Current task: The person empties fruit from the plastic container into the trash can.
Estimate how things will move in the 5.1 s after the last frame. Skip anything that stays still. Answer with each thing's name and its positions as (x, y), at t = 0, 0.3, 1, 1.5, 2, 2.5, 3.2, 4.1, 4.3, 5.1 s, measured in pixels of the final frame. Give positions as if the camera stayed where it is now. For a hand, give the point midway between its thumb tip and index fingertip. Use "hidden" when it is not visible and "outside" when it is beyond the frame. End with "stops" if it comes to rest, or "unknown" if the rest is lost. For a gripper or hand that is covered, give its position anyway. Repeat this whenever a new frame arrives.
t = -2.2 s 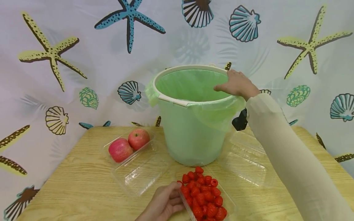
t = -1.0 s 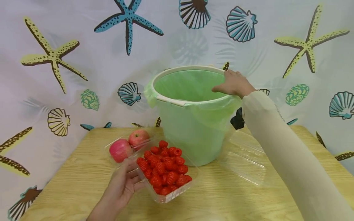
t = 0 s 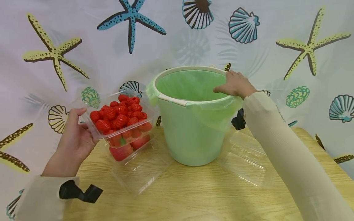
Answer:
clear plastic fruit container: (124, 119) (118, 101) (145, 83) (155, 80) (165, 80) (176, 81) (176, 81) (181, 81) (180, 82) (183, 78)
pile of red berries: (125, 117) (119, 100) (147, 82) (156, 80) (164, 78) (176, 82) (178, 83) (184, 96) (177, 97) (195, 97)

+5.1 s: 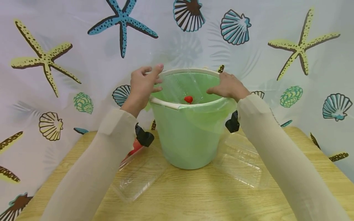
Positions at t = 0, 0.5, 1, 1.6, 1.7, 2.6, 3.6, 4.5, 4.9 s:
clear plastic fruit container: (176, 81) (173, 79) (174, 83) (176, 81) (174, 79) (143, 88) (129, 146) (164, 188) (171, 194)
pile of red berries: (189, 99) (178, 96) hidden hidden hidden hidden hidden hidden hidden
left hand: (151, 70) (152, 72) (159, 76) (144, 71) (141, 71) (118, 80) (114, 128) (149, 157) (156, 160)

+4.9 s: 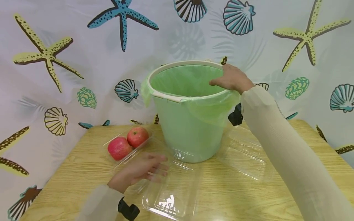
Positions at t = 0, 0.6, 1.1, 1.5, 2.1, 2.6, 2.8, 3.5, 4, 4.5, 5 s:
clear plastic fruit container: (174, 187) (183, 195) stops
clear plastic fruit container: (129, 145) (129, 145) (129, 145) (129, 145) (129, 145) (129, 145) (129, 145) (129, 145) (119, 149) stops
pinkish red apple: (119, 148) (119, 148) (119, 148) (119, 148) (119, 148) (119, 148) (119, 148) (119, 148) (109, 149) stops
orange-red apple: (138, 136) (138, 136) (138, 136) (138, 136) (138, 136) (138, 136) (138, 136) (138, 136) (131, 139) stops
left hand: (158, 154) (162, 159) (155, 154) (140, 149) (118, 144) (105, 148) (104, 150) (106, 149) (102, 145) (103, 143) (105, 147)

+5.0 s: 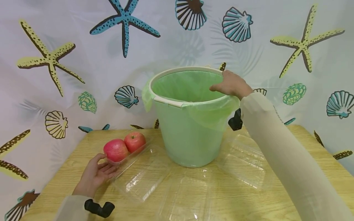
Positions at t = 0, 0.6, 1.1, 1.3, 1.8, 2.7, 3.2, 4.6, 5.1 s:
clear plastic fruit container: (126, 150) (122, 147) (119, 139) (117, 135) (110, 122) (103, 95) (117, 79) (171, 75) (176, 77)
pinkish red apple: (116, 150) (112, 147) (107, 137) (105, 133) (97, 120) (89, 92) (105, 76) (159, 69) (170, 75)
orange-red apple: (135, 142) (132, 138) (131, 131) (129, 127) (124, 113) (118, 86) (134, 72) (183, 73) (190, 79)
left hand: (107, 151) (105, 150) (99, 139) (97, 134) (89, 123) (82, 101) (97, 86) (142, 74) (151, 75)

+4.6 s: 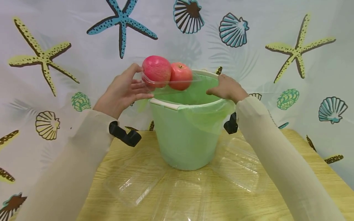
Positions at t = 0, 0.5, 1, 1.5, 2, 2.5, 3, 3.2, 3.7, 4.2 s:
clear plastic fruit container: (168, 77) (173, 79) (176, 82) (177, 81) (176, 80) (186, 85) (189, 89) (188, 86) (180, 81) (178, 80)
pinkish red apple: (157, 71) (167, 78) (175, 85) (177, 86) (177, 85) (187, 93) hidden hidden hidden hidden
orange-red apple: (180, 76) (187, 81) (191, 90) (192, 89) (193, 86) (201, 91) hidden hidden hidden hidden
left hand: (138, 76) (148, 77) (152, 78) (153, 79) (153, 79) (166, 84) (169, 87) (167, 85) (158, 77) (149, 74)

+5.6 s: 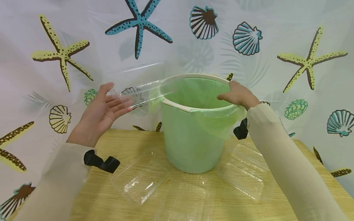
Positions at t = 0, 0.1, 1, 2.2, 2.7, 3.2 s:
clear plastic fruit container: (141, 88) (138, 89) (118, 118) (136, 153) stops
left hand: (112, 89) (108, 92) (98, 122) (113, 145) (116, 147) (119, 150)

